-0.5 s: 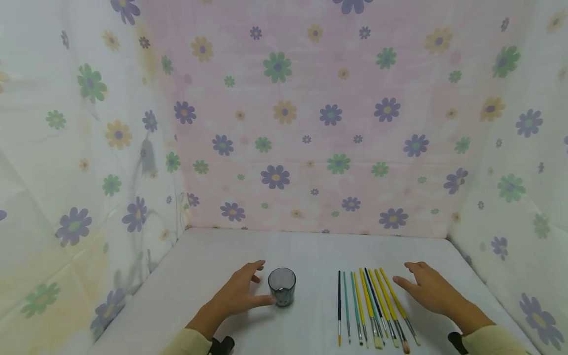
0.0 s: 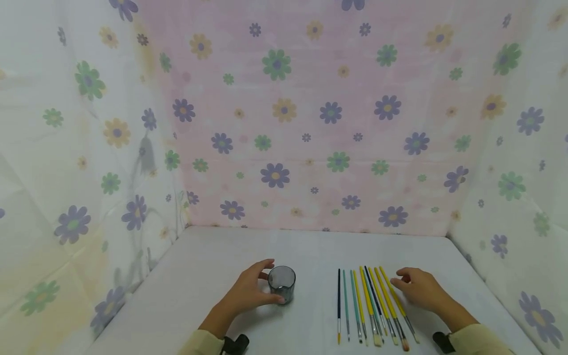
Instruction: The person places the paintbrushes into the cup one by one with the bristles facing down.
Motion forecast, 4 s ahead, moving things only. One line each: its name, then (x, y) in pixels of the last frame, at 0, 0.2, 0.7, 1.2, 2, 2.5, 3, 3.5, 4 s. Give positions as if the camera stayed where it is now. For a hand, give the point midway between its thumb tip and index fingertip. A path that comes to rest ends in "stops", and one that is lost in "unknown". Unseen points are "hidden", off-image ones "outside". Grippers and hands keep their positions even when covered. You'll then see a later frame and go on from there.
thin yellow paintbrush: (399, 303) (399, 303) (399, 303) (400, 303) (394, 293) (381, 283) (367, 266) (348, 254) (337, 247)
right hand: (388, 278) (386, 282) (384, 287) (386, 288) (381, 272) (371, 260) (358, 249) (346, 240) (337, 238)

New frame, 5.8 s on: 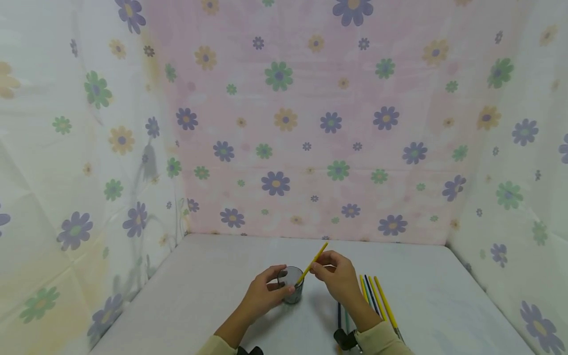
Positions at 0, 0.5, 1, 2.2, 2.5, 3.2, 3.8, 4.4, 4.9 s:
right hand: (306, 262) (307, 262) (319, 263) (363, 270) (372, 275) (383, 287) (378, 295) (376, 296) (380, 291)

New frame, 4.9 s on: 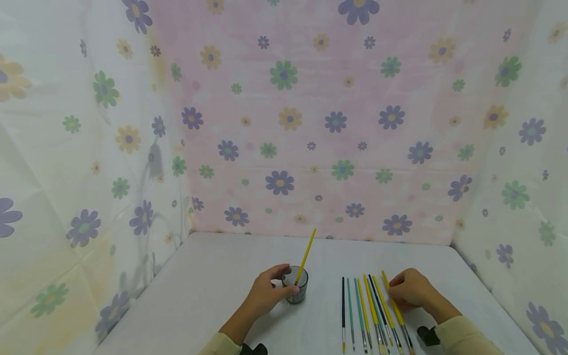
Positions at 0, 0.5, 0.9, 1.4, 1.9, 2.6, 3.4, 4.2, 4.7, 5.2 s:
thick yellow paintbrush with brown bristles: (398, 312) (398, 305) (397, 294) (390, 280) (378, 264) (357, 244) (329, 242) (311, 258) (308, 267) (309, 267)
right hand: (384, 290) (385, 279) (384, 267) (380, 254) (374, 241) (358, 228) (330, 228) (311, 246) (308, 253) (308, 255)

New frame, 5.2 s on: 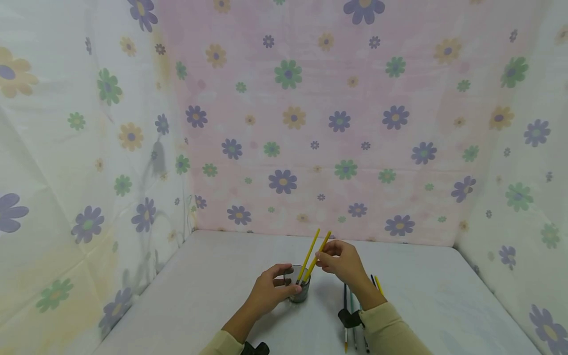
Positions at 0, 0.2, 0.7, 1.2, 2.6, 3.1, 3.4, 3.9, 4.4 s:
yellow paintbrush with pale bristles: (380, 287) (380, 287) (380, 287) (380, 287) (380, 287) (380, 287) (380, 287) (400, 319) (398, 318)
right hand: (313, 252) (314, 253) (320, 256) (335, 260) (389, 290) (385, 296) (381, 297) stops

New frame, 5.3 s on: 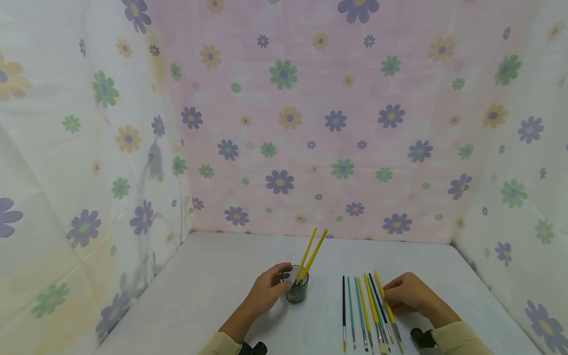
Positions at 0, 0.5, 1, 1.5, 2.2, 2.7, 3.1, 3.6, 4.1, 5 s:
yellow paintbrush with pale bristles: (389, 311) (390, 304) (385, 282) (376, 262) (357, 246) (336, 245) (326, 251) (318, 255) (311, 263) (312, 266)
right hand: (378, 293) (378, 289) (375, 269) (368, 251) (354, 237) (335, 238) (325, 244) (313, 251) (307, 257) (306, 263)

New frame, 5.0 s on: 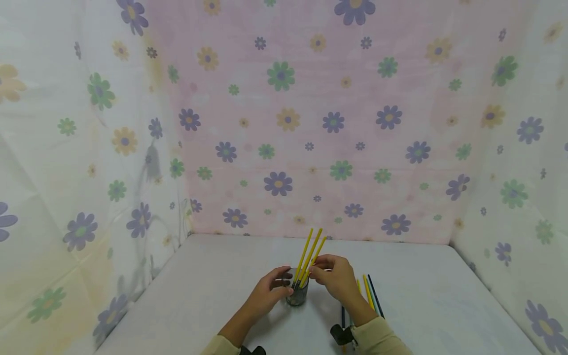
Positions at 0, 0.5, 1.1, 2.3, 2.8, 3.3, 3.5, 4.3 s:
dark blue paintbrush: (378, 303) (378, 303) (378, 303) (378, 303) (378, 303) (378, 303) (372, 320) (365, 320)
right hand: (306, 264) (306, 265) (309, 265) (346, 277) (359, 283) (367, 291) (367, 293) (364, 295)

